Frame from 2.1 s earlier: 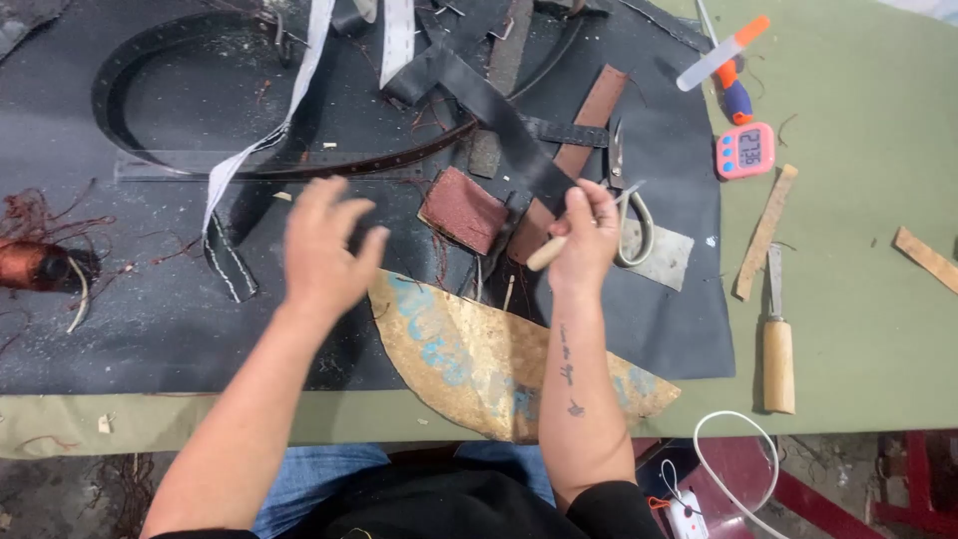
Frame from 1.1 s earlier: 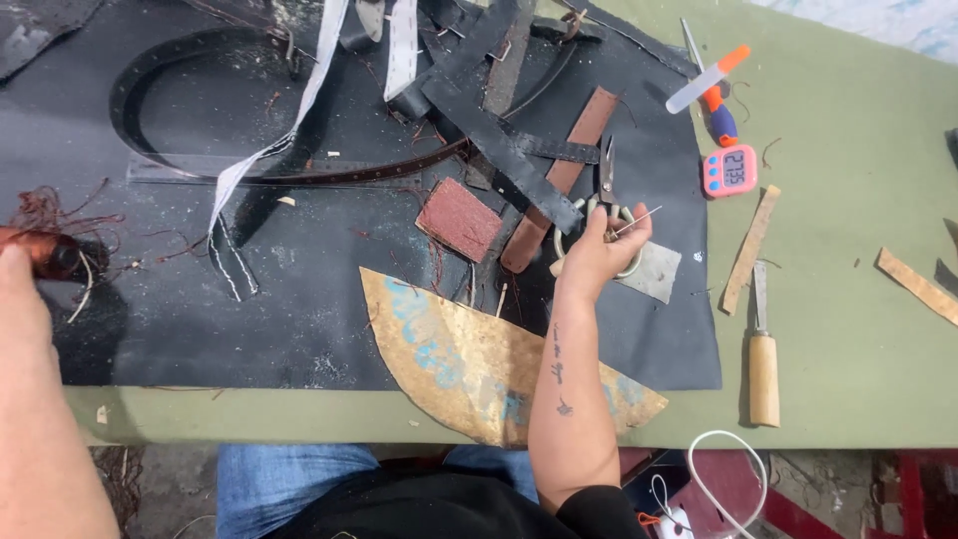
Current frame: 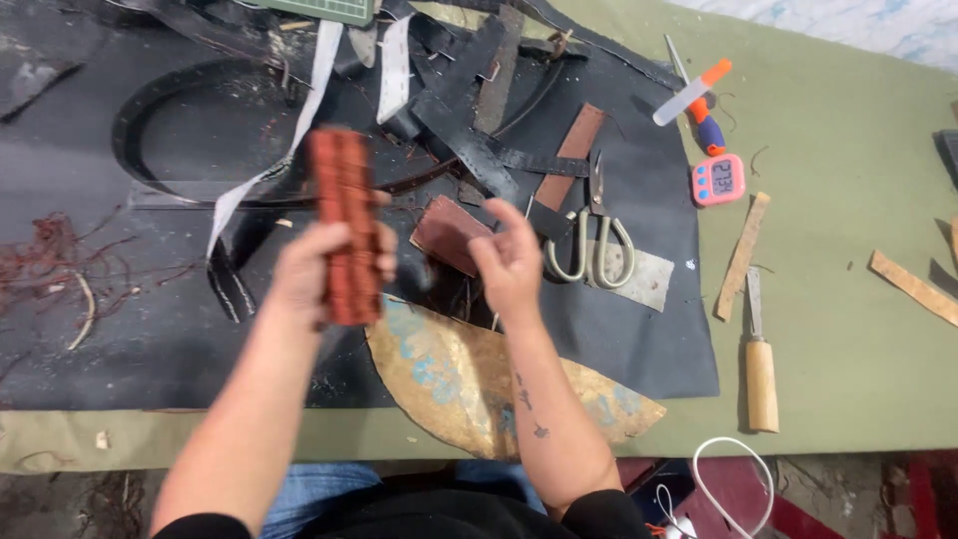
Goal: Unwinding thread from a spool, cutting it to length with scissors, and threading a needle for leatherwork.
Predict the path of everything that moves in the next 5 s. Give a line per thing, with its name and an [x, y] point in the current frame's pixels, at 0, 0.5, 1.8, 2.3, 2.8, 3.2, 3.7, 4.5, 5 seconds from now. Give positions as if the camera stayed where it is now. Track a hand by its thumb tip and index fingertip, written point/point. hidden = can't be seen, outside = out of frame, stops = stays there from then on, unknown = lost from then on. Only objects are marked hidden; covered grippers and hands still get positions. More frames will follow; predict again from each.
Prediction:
copper-brown thread spool: [346, 226] [408, 238] [419, 247] [376, 221] [364, 216] [411, 240] [401, 243] [397, 241] [374, 235]
left hand: [344, 232]/[379, 201] [421, 244]/[429, 225] [429, 239]/[429, 226] [385, 205]/[387, 209] [370, 199]/[375, 201] [401, 225]/[420, 218] [411, 236]/[421, 230] [392, 233]/[421, 230] [355, 217]/[401, 204]
right hand: [473, 243]/[491, 202] [409, 305]/[421, 234] [432, 266]/[439, 274] [512, 234]/[507, 223] [596, 217]/[630, 215] [412, 292]/[440, 216] [434, 281]/[445, 220] [462, 240]/[461, 247] [493, 226]/[490, 234]

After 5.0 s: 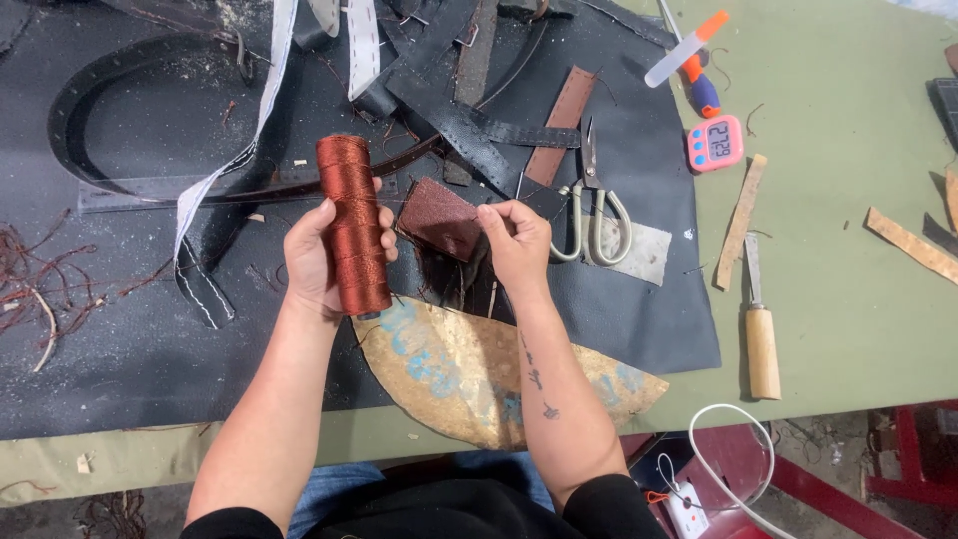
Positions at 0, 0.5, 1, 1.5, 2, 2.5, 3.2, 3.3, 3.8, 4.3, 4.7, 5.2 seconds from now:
copper-brown thread spool: [353, 225] [349, 224] [352, 243] [396, 262] [393, 260] [385, 250] [334, 247] [331, 246] [369, 267] [402, 284] [398, 276] [395, 276]
left hand: [332, 206]/[381, 187] [307, 194]/[371, 178] [345, 202]/[376, 200] [414, 234]/[413, 225] [412, 228]/[409, 220] [385, 213]/[401, 213] [300, 213]/[368, 181] [293, 209]/[360, 172] [358, 218]/[398, 196] [422, 248]/[429, 226] [402, 227]/[412, 221] [382, 225]/[414, 216]
right hand: [481, 205]/[478, 214] [492, 202]/[487, 209] [552, 188]/[546, 190] [415, 254]/[429, 195] [422, 237]/[428, 245] [468, 214]/[467, 233] [504, 200]/[498, 219] [503, 199]/[497, 218] [509, 195]/[521, 184] [417, 258]/[420, 213] [472, 210]/[467, 228] [499, 199]/[491, 219]

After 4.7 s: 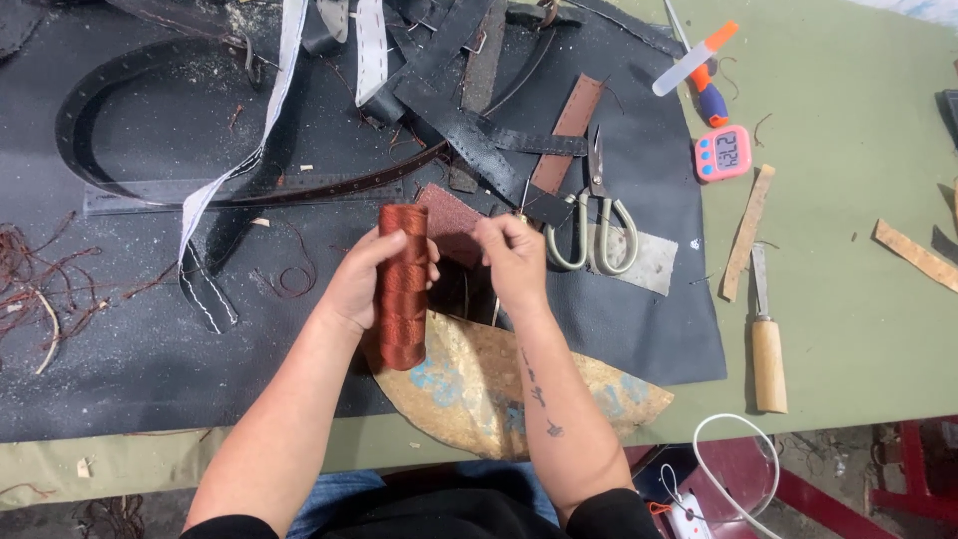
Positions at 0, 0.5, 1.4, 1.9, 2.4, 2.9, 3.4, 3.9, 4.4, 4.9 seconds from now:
copper-brown thread spool: [403, 286] [400, 285] [396, 281] [361, 268] [299, 246] [319, 244] [347, 255] [398, 294] [401, 293] [382, 300]
left hand: [408, 236]/[418, 231] [388, 234]/[420, 226] [372, 218]/[416, 225] [299, 191]/[371, 204] [210, 184]/[294, 182] [242, 175]/[309, 187] [293, 179]/[346, 198] [401, 231]/[415, 238] [415, 244]/[427, 232] [374, 253]/[411, 229]
right hand: [478, 220]/[472, 238] [505, 209]/[497, 229] [498, 211]/[491, 229] [563, 198]/[547, 216] [663, 215]/[642, 221] [625, 202]/[669, 198] [529, 212]/[556, 183] [410, 269]/[421, 231] [468, 230]/[459, 244] [491, 221]/[484, 233]

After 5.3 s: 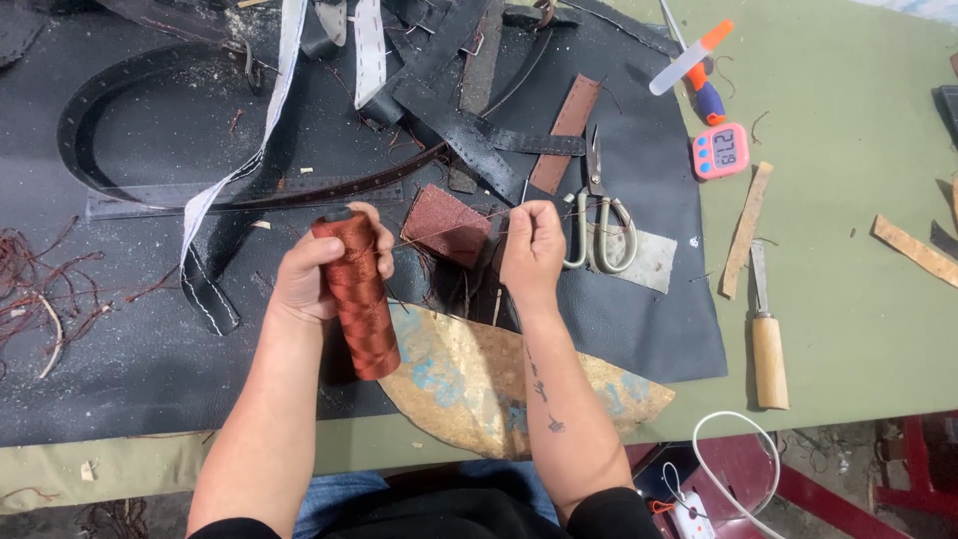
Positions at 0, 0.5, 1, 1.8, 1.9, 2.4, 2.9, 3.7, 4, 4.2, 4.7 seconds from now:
copper-brown thread spool: [358, 295] [320, 277] [305, 269] [387, 297] [387, 297] [381, 304] [368, 276] [324, 238] [327, 229] [340, 232] [362, 242]
left hand: [342, 253]/[377, 220] [268, 206]/[309, 186] [240, 199]/[289, 182] [394, 234]/[402, 217] [393, 234]/[403, 217] [383, 241]/[414, 223] [374, 225]/[410, 229] [306, 204]/[362, 196] [312, 198]/[354, 193] [330, 201]/[366, 196] [360, 210]/[382, 214]
right hand: [520, 212]/[512, 223] [552, 204]/[544, 212] [576, 205]/[570, 208] [414, 272]/[421, 272] [427, 260]/[436, 273] [477, 225]/[481, 243] [537, 205]/[530, 221] [608, 204]/[596, 216] [576, 199]/[587, 196] [476, 226]/[490, 198] [387, 295]/[389, 281]

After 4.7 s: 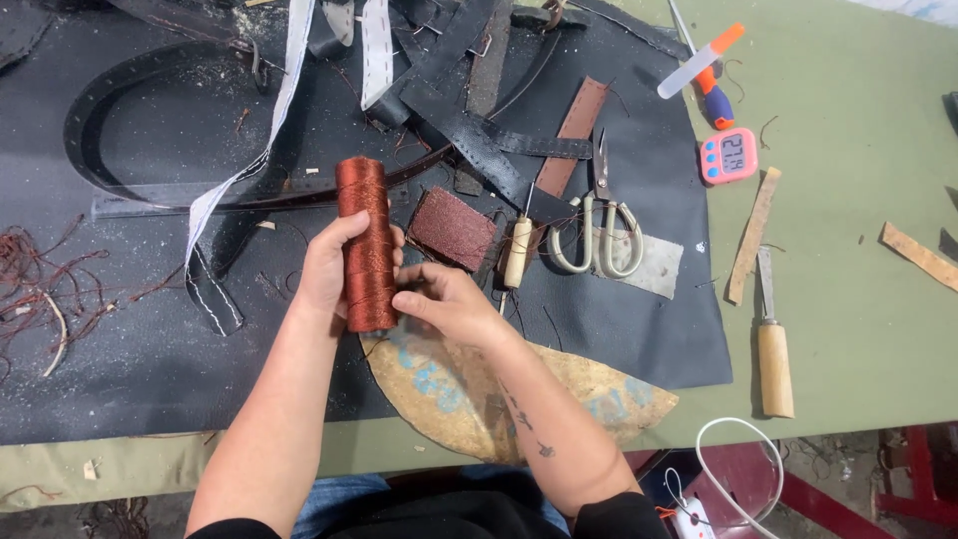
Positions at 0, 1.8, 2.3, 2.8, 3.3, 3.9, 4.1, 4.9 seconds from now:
copper-brown thread spool: [367, 244] [139, 183] [224, 191] [293, 198] [349, 204] [371, 207] [368, 205] [336, 220]
left hand: [365, 212]/[387, 216] [127, 186]/[179, 155] unknown
right hand: [392, 298]/[394, 284] [572, 233]/[575, 237] [852, 193]/[833, 226] [711, 233]/[736, 185] [375, 298]/[397, 221] [439, 245]/[440, 257] [440, 245]/[445, 260] [478, 228]/[476, 241]

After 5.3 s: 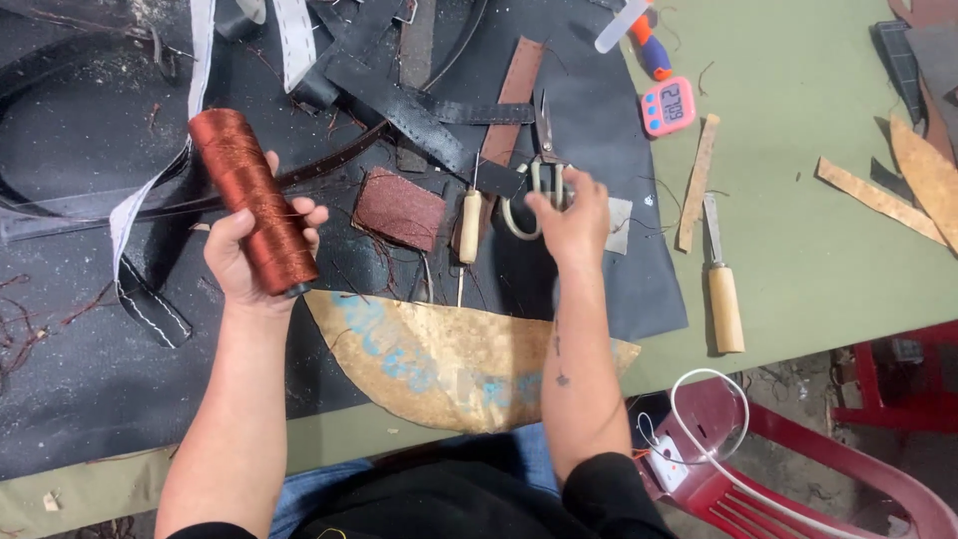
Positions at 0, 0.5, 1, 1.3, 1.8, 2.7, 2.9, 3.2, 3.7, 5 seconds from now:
copper-brown thread spool: [251, 202] [266, 202] [275, 206] [301, 216] [306, 223] [341, 232] [342, 231] [341, 234] [284, 206] [308, 214]
scissors with pale handles: [546, 171] [548, 232] [500, 361] [418, 378] [398, 372] [395, 339] [397, 340] [467, 297] [599, 221] [581, 227]
left hand: [248, 219]/[276, 159] [265, 223]/[293, 166] [286, 225]/[306, 171] [316, 242]/[335, 184] [316, 256]/[345, 194] [373, 260]/[366, 216] [370, 257]/[362, 219] [367, 259]/[370, 223] [301, 227]/[317, 184] [332, 228]/[331, 195]
right hand: [529, 199]/[561, 179] [555, 278]/[574, 234] [483, 413]/[491, 372] [450, 423]/[402, 391] [435, 415]/[382, 385] [429, 375]/[382, 368] [429, 371]/[381, 370] [495, 346]/[434, 322] [573, 249]/[617, 230] [374, 235]/[377, 231]

